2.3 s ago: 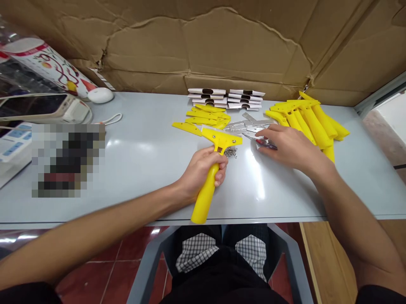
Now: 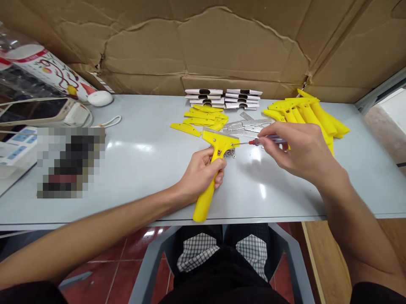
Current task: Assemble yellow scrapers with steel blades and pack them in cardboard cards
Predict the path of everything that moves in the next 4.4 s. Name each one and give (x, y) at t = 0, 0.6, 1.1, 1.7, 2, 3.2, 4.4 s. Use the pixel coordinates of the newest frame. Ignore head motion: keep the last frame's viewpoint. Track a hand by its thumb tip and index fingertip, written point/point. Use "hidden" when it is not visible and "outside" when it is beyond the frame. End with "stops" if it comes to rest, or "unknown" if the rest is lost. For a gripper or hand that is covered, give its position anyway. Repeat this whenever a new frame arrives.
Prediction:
screwdriver with clear purple handle: (265, 141) (259, 141) (259, 138) (260, 135) (262, 143) (266, 140) (258, 145)
right hand: (259, 139)/(254, 141) (262, 142)/(251, 143) (262, 143)/(252, 141) (267, 138)/(256, 140) (261, 139)/(268, 143) (268, 139)/(261, 135) (258, 147)/(252, 147)

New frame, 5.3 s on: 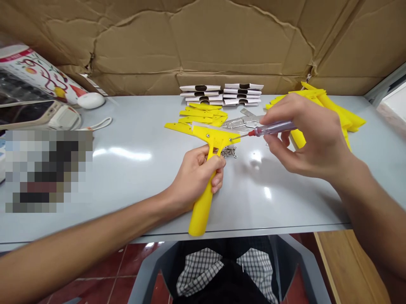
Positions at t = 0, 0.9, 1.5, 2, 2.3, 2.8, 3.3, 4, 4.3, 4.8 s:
screwdriver with clear purple handle: (266, 130) (269, 130) (272, 134) (272, 133) (272, 130) (270, 138) (271, 135) (273, 136) (271, 131) (270, 133)
right hand: (267, 136)/(262, 132) (269, 138)/(272, 133) (265, 127)/(281, 134) (263, 130)/(272, 131) (265, 125)/(279, 134) (261, 137)/(275, 145) (266, 137)/(256, 140) (264, 139)/(258, 139) (265, 137)/(266, 139) (261, 132)/(273, 132)

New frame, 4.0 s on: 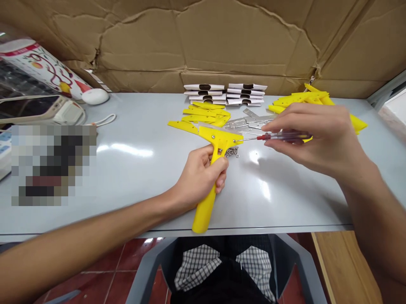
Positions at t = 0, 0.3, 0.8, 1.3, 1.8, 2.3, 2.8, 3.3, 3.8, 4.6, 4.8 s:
yellow scraper with steel blade: (212, 173) (212, 173) (212, 173) (212, 173) (212, 173) (212, 173) (212, 173) (212, 172) (212, 171) (205, 158) (208, 151)
screwdriver with clear purple handle: (276, 137) (275, 132) (273, 134) (274, 131) (275, 132) (272, 131) (272, 134) (272, 135) (269, 145) (264, 145) (264, 146)
left hand: (231, 166)/(221, 168) (231, 166)/(221, 168) (230, 166)/(221, 168) (231, 166)/(220, 167) (232, 165)/(220, 166) (231, 164)/(220, 164) (231, 164)/(222, 167) (232, 163)/(222, 166) (234, 163)/(222, 165) (208, 134)/(211, 141) (213, 131)/(216, 134)
right hand: (267, 140)/(262, 140) (268, 138)/(269, 140) (265, 133)/(276, 133) (268, 136)/(275, 129) (264, 133)/(278, 132) (265, 136)/(270, 132) (264, 136)/(268, 134) (263, 142)/(264, 138) (267, 147)/(257, 142) (262, 146)/(271, 149) (265, 146)/(276, 150)

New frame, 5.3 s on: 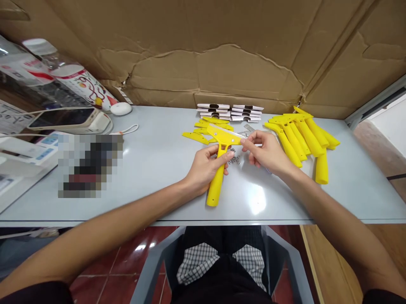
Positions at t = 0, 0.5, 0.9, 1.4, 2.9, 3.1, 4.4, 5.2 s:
yellow scraper with steel blade: (220, 162) (234, 157) (236, 147) (248, 140) (257, 132) (260, 130) (288, 115) (260, 133)
black and white cardboard card: (213, 106) (213, 106) (213, 106) (215, 106) (216, 118) (228, 133) (234, 151) (238, 158)
left hand: (241, 156)/(233, 152) (238, 152)/(241, 153) (248, 141)/(226, 144) (208, 100)/(202, 103) (206, 120)/(201, 109) (218, 132)/(214, 121) (226, 157)/(223, 135) (235, 167)/(223, 147)
right hand: (233, 140)/(246, 147) (247, 136)/(251, 136) (231, 159)/(236, 155) (238, 152)/(243, 147) (247, 140)/(251, 139) (250, 138)/(255, 137) (272, 117)/(277, 122) (247, 144)/(256, 134)

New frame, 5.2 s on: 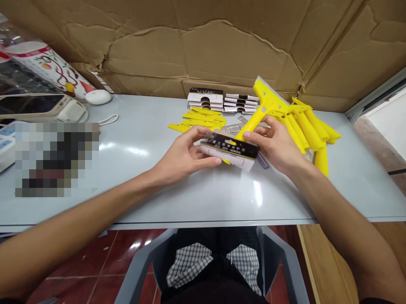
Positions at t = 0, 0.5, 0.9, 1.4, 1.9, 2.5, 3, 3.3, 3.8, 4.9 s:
yellow scraper with steel blade: (254, 122) (245, 130) (241, 124) (244, 149) (242, 155) (229, 185) (237, 187) (239, 182) (253, 173) (254, 180)
black and white cardboard card: (230, 151) (231, 165) (229, 150) (257, 120) (254, 128) (234, 151) (237, 157) (239, 153) (257, 148) (250, 151)
left hand: (225, 161)/(213, 139) (231, 175)/(224, 155) (229, 167)/(216, 133) (227, 197)/(232, 141) (220, 212)/(238, 169) (227, 152)/(225, 149) (226, 158)/(217, 158) (228, 153)/(221, 154) (242, 144)/(239, 138) (261, 224)/(267, 205)
right hand: (239, 134)/(250, 124) (232, 147)/(235, 132) (232, 158)/(235, 134) (259, 117)/(273, 108) (258, 120)/(271, 109) (234, 148)/(241, 132) (251, 148)/(251, 145) (266, 152)/(263, 148) (285, 171)/(274, 164) (255, 178)/(248, 159)

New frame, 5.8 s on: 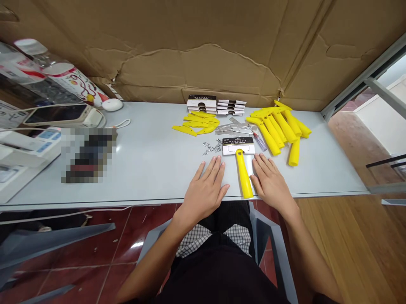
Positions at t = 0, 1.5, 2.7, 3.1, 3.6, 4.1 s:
yellow scraper with steel blade: (242, 167) (157, 157) (155, 124) stops
black and white cardboard card: (239, 146) (161, 137) (160, 109) stops
yellow scraper handle without blade: (266, 135) (266, 135) (266, 135) (266, 135) (264, 134) (258, 134)
left hand: (226, 185)/(228, 163) (162, 157)/(162, 146) (161, 122)/(157, 114) (199, 128)/(201, 127) (203, 134)/(206, 137) (201, 132)/(205, 135)
right hand: (252, 176)/(251, 159) (250, 177)/(251, 161) (251, 177)/(251, 161) (254, 170)/(253, 159) (271, 147)/(276, 145) (266, 148)/(270, 147)

